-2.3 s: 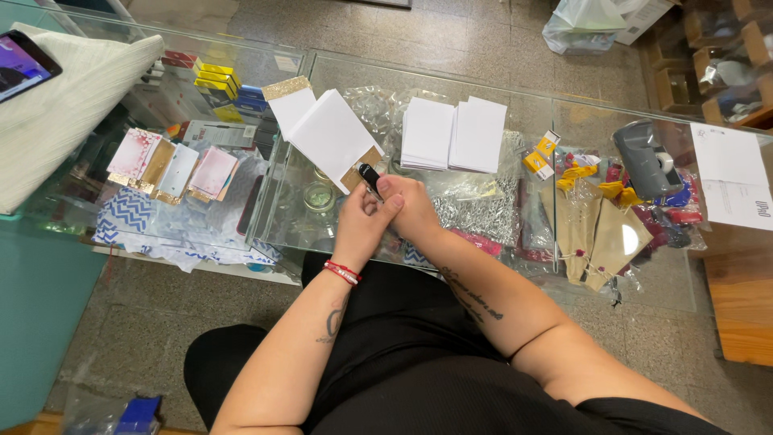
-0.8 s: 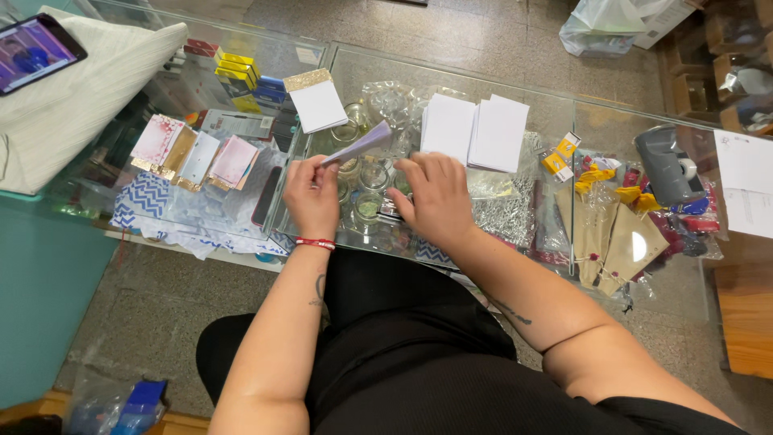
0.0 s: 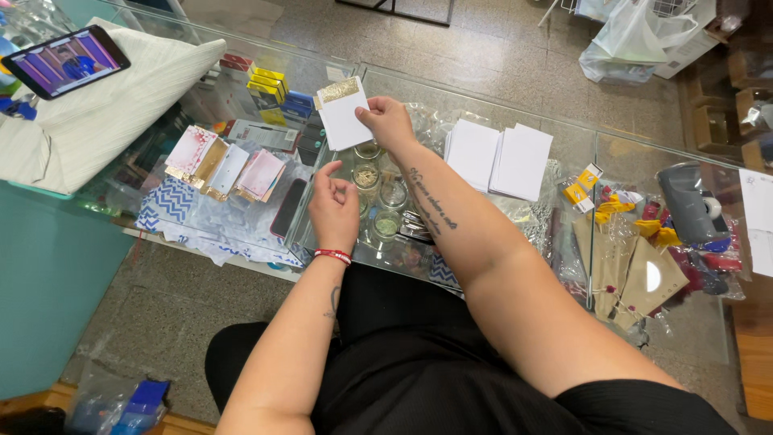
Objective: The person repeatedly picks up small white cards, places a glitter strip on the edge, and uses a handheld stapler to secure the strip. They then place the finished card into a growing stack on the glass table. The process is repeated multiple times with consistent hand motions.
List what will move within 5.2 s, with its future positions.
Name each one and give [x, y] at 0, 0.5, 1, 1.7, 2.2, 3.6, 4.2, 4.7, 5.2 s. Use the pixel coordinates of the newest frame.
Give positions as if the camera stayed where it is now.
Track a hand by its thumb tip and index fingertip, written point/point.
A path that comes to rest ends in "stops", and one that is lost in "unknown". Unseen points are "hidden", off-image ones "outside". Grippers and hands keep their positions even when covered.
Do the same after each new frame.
left hand: [350, 189]/[339, 165] [350, 191]/[345, 174] [399, 223]/[399, 209] [448, 235]/[444, 211] [436, 218]/[434, 213] [425, 210]/[428, 211] [424, 211]/[427, 212] [424, 210]/[427, 211] [417, 198]/[426, 201]
right hand: [351, 112]/[355, 108] [353, 116]/[365, 111] [432, 175]/[432, 167] [471, 182]/[475, 172] [468, 177]/[477, 174] [461, 177]/[472, 168] [448, 161]/[464, 164] [463, 169]/[463, 166] [474, 153]/[468, 135]

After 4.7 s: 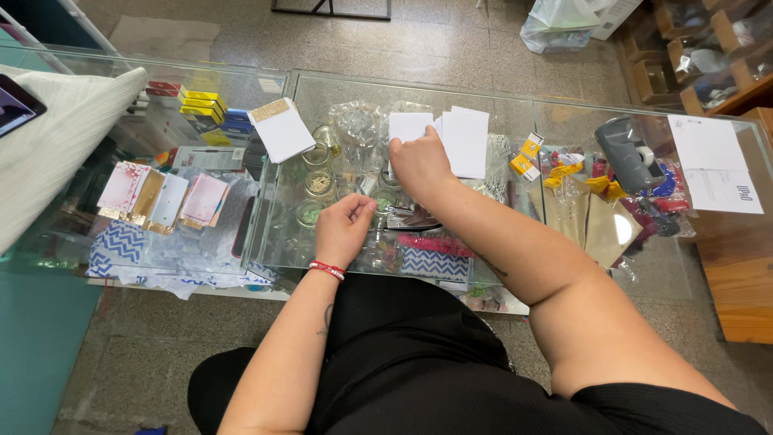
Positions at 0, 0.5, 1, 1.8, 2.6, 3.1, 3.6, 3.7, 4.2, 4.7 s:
bundle of small white cards: hidden [393, 124] [324, 181] [339, 187] [341, 192] [337, 192] [343, 191] [341, 193] stops
left hand: [370, 205]/[374, 206] [360, 195]/[370, 196] [329, 190]/[329, 181] [338, 195]/[332, 180] [335, 197]/[327, 177] [334, 202]/[322, 191] [333, 205]/[326, 190] [330, 203]/[323, 192] [327, 204]/[324, 193] [299, 209]/[302, 189]
right hand: [405, 158]/[405, 156] [407, 141]/[398, 124] [353, 214]/[339, 204] [409, 149]/[403, 111] [357, 180]/[349, 177] [347, 202]/[342, 180] [358, 193]/[352, 179] [363, 192]/[355, 185] [356, 194]/[352, 192] [355, 193]/[350, 191]

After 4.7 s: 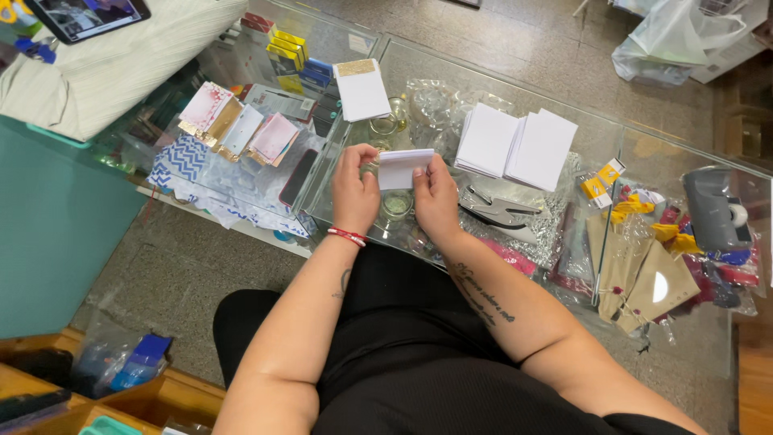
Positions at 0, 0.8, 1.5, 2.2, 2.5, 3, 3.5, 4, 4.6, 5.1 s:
bundle of small white cards: [405, 168] [399, 174] [388, 189] [389, 192] [389, 194] [389, 167] [398, 149] [403, 157] [391, 157] [390, 147]
pink folded paper strip: [273, 137] [273, 133] [369, 157] [377, 173] [377, 175] [364, 166] [382, 172] [396, 179] [394, 182] [393, 171]
left hand: [365, 173]/[374, 154] [267, 140]/[259, 137] [359, 151]/[358, 145] [372, 179]/[373, 171] [378, 177]/[369, 181] [367, 157]/[368, 153] [380, 165]/[372, 164] [392, 180]/[387, 180] [379, 170]/[380, 172] [379, 161]/[380, 162]
right hand: [423, 172]/[418, 168] [419, 174]/[413, 170] [405, 183]/[395, 167] [402, 187]/[399, 147] [399, 190]/[386, 159] [406, 173]/[426, 140] [411, 168]/[413, 171] [424, 168]/[419, 156] [436, 180]/[432, 153] [478, 223]/[503, 196]

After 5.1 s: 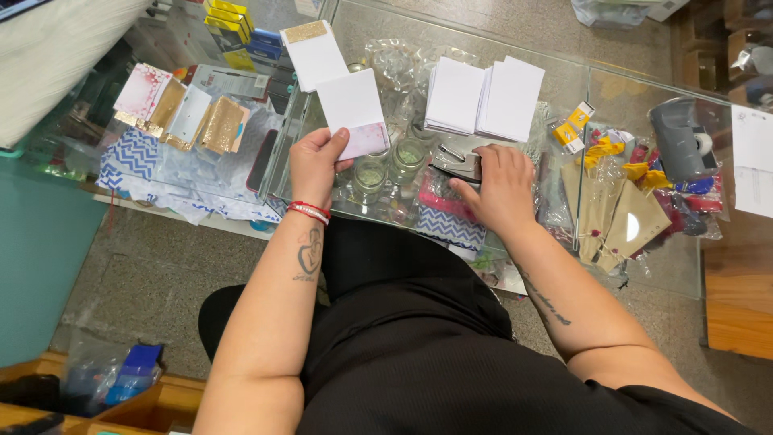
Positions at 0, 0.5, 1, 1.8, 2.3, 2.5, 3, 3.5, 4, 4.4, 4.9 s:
black and chrome plier stapler: [469, 170] [365, 166] [352, 149] [365, 148] [385, 172] [385, 173] [379, 168] stops
bundle of small white cards: [354, 114] [324, 108] [308, 108] [321, 95] [333, 99] [331, 102] [345, 105] [338, 131] [348, 60] [329, 47] [323, 47]
pink folded paper strip: [361, 140] [347, 133] [334, 127] [343, 120] [348, 125] [347, 126] [350, 133] [342, 91] [334, 47] [319, 30] [311, 29]
left hand: [344, 131]/[346, 131] [325, 131]/[328, 130] [310, 130]/[315, 132] [327, 137]/[333, 135] [333, 135]/[338, 133] [332, 135]/[337, 131] [334, 135]/[341, 128] [341, 142]/[338, 130] [327, 142]/[309, 114] [332, 142]/[329, 129] [335, 145]/[338, 138]
right hand: [455, 184]/[477, 153] [358, 180]/[373, 161] [345, 155]/[362, 160] [359, 159]/[374, 150] [379, 193]/[393, 154] [379, 193]/[389, 152] [382, 156]/[402, 100] [349, 124]/[340, 115] [365, 47]/[373, 39] [350, 42]/[365, 42] [341, 69]/[343, 42]

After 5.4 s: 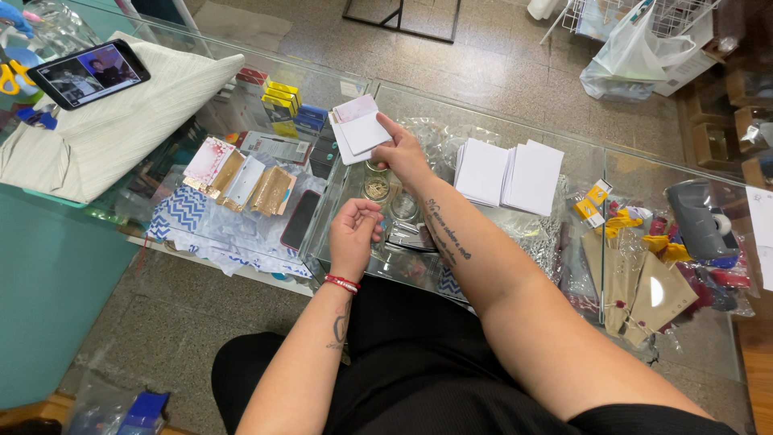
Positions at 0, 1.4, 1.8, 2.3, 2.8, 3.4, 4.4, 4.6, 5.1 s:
bundle of small white cards: hidden hidden hidden hidden hidden [444, 171] [412, 198] [412, 199] [420, 200]
left hand: [374, 214]/[378, 209] [370, 200]/[349, 162] [376, 207]/[386, 196] [425, 218]/[433, 220] [433, 219]/[441, 218] [411, 187]/[430, 191] [409, 199]/[398, 178] [408, 200]/[392, 176] [401, 179]/[387, 167]
right hand: [372, 155]/[380, 115] [400, 237]/[398, 214] [448, 243]/[445, 230] [470, 198]/[475, 194] [481, 184]/[474, 181] [447, 198]/[435, 181] [471, 193]/[471, 182] [480, 185]/[470, 170] [439, 203]/[421, 190]

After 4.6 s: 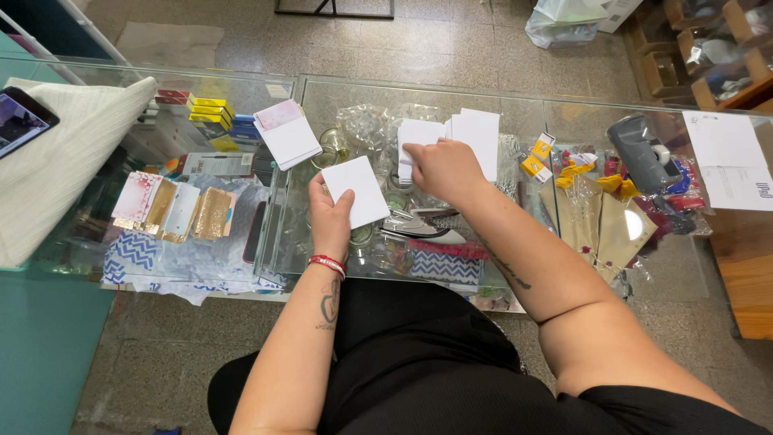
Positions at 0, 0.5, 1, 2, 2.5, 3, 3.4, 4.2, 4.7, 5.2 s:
bundle of small white cards: [355, 193] [361, 193] [353, 192] [354, 192] [355, 194] [357, 194] [354, 195] [346, 198] stops
left hand: [351, 195]/[330, 174] [337, 176]/[324, 165] [347, 199]/[318, 166] [346, 195]/[321, 162] [348, 195]/[323, 163] [349, 195]/[325, 165] [344, 191]/[325, 167] [337, 199]/[327, 181] [332, 212]/[322, 194] [333, 224]/[312, 192]
right hand: [419, 166]/[408, 151] [377, 194]/[356, 184] [412, 175]/[407, 159] [410, 176]/[415, 168] [412, 173]/[418, 168] [421, 165]/[418, 166] [358, 220]/[347, 206] [379, 224]/[379, 176] [358, 202]/[354, 202] [362, 203]/[360, 204]

